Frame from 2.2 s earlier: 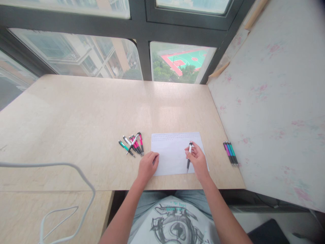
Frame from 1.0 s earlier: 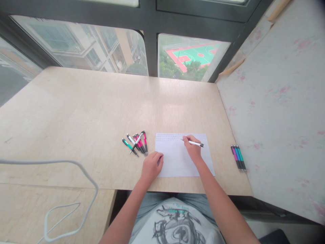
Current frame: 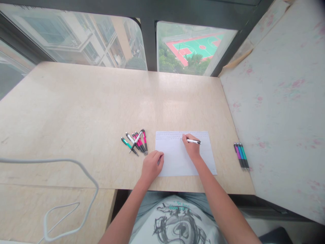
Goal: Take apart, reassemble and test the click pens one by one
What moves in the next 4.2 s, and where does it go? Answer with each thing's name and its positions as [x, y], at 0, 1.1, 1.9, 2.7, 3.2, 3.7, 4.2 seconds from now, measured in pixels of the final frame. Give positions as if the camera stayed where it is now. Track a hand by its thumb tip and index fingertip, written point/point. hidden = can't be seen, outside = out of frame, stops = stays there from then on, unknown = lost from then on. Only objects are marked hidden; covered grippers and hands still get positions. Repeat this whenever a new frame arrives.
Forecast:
white click pen with black grip: [192, 141] [192, 141] [204, 139] [215, 162] [217, 172] [209, 168] [234, 167]
right hand: [184, 135]/[186, 144] [185, 135]/[187, 144] [197, 133]/[191, 137] [209, 150]/[201, 147] [207, 156]/[207, 148] [202, 153]/[201, 144] [226, 160]/[230, 148]

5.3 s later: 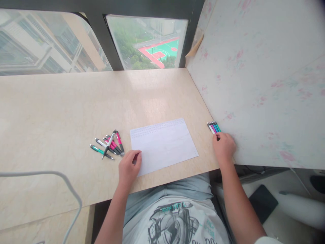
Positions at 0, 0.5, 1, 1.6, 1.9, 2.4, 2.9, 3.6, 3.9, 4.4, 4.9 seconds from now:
white click pen (barrel with black clicker): [110, 142] [110, 142] [110, 142] [117, 141] [144, 149] [147, 151] [148, 154] [149, 149] [150, 150] [149, 150] [146, 152]
left hand: [140, 155]/[142, 155] [141, 155]/[142, 154] [108, 154]/[106, 150] [119, 149]/[117, 143] [156, 152]/[154, 149] [156, 152]/[157, 148] [154, 151]/[158, 149] [154, 152]/[153, 146] [155, 153]/[155, 148] [155, 150]/[154, 148] [150, 150]/[150, 149]
right hand: [217, 136]/[217, 136] [214, 136]/[213, 134] [183, 142]/[180, 141] [183, 141]/[180, 139] [171, 143]/[167, 141] [169, 144]/[166, 152] [165, 147]/[163, 151] [164, 152]/[163, 152] [164, 155]/[159, 159] [163, 155]/[159, 158] [167, 149]/[165, 157]

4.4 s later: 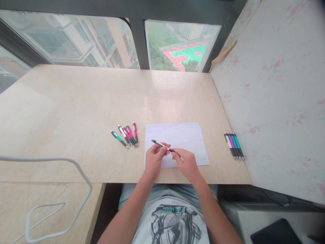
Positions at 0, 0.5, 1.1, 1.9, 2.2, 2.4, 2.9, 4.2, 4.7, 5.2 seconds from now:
silver cone pen tip: hidden hidden hidden hidden hidden hidden [182, 145] [165, 135] stops
black rubber grip sleeve: hidden hidden hidden hidden hidden hidden hidden [172, 146] [171, 135] [168, 137]
right hand: [173, 153]/[169, 155] [179, 148]/[175, 156] [179, 149]/[179, 159] [180, 149]/[179, 146] [180, 148]/[178, 150] [180, 150]/[179, 147] [183, 143]/[181, 142] [178, 148]/[176, 147] [173, 137]/[172, 137] [179, 139]/[174, 143]

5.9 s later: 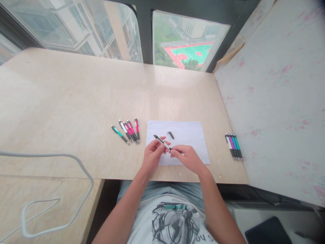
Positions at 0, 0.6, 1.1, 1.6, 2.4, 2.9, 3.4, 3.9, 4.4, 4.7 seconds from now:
black lower pen tube: [174, 150] [172, 149] [175, 146] [177, 147] [177, 146] [179, 145] [185, 146] [190, 143] [174, 136] [174, 136]
left hand: [165, 145]/[165, 138] [164, 144]/[161, 143] [165, 146]/[164, 144] [167, 146]/[165, 146] [167, 145]/[166, 143] [167, 145]/[165, 143] stops
right hand: [172, 151]/[168, 156] [170, 150]/[168, 149] [176, 148]/[176, 141] [177, 148]/[176, 142] [177, 148]/[175, 142] [179, 147]/[176, 143] [186, 149]/[182, 145] [189, 145]/[187, 144] [185, 140]/[180, 136] [184, 145]/[181, 142]

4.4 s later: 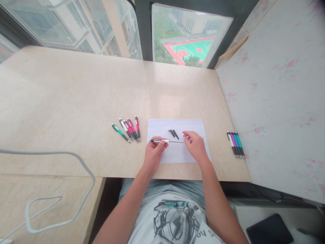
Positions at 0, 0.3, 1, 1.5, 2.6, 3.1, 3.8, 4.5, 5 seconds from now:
white click pen (barrel with black clicker): [159, 141] [160, 141] [156, 140] [156, 140] [160, 141] [163, 142] [160, 141] [170, 145] [187, 134]
small pen spring: hidden hidden [182, 140] [180, 133] hidden hidden hidden hidden hidden
small silver pen ring: hidden hidden hidden hidden hidden [171, 143] [185, 136] hidden hidden
left hand: [165, 142]/[163, 141] [166, 142]/[164, 141] [163, 140]/[160, 139] [162, 140]/[160, 138] [165, 140]/[164, 140] [169, 143]/[167, 142] [166, 142]/[165, 141] [176, 148]/[174, 145] [166, 146]/[167, 145]
right hand: [186, 138]/[181, 134] [185, 143]/[182, 140] [186, 141]/[183, 140] [183, 133]/[180, 133] [185, 139]/[183, 137] [172, 141]/[169, 142] [185, 137]/[183, 136] [178, 150]/[175, 148] [194, 140]/[193, 141]

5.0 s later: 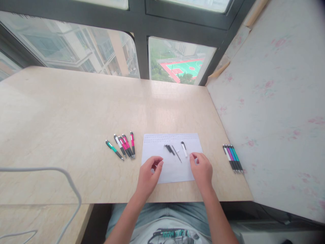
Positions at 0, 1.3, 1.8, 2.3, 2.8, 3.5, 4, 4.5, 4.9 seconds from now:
white click pen (barrel with black clicker): [184, 149] [185, 148] [162, 162] [157, 157] [162, 159] stops
small silver pen ring: hidden hidden hidden [180, 154] [179, 160] [176, 160] [173, 161] hidden hidden
right hand: [191, 155]/[191, 156] [188, 154]/[189, 155] [186, 155]/[181, 151] [182, 153]/[179, 154] [181, 157]/[181, 158] [177, 161]/[176, 161] [175, 163]/[173, 161] [184, 158]/[182, 157] [184, 162]/[181, 157]

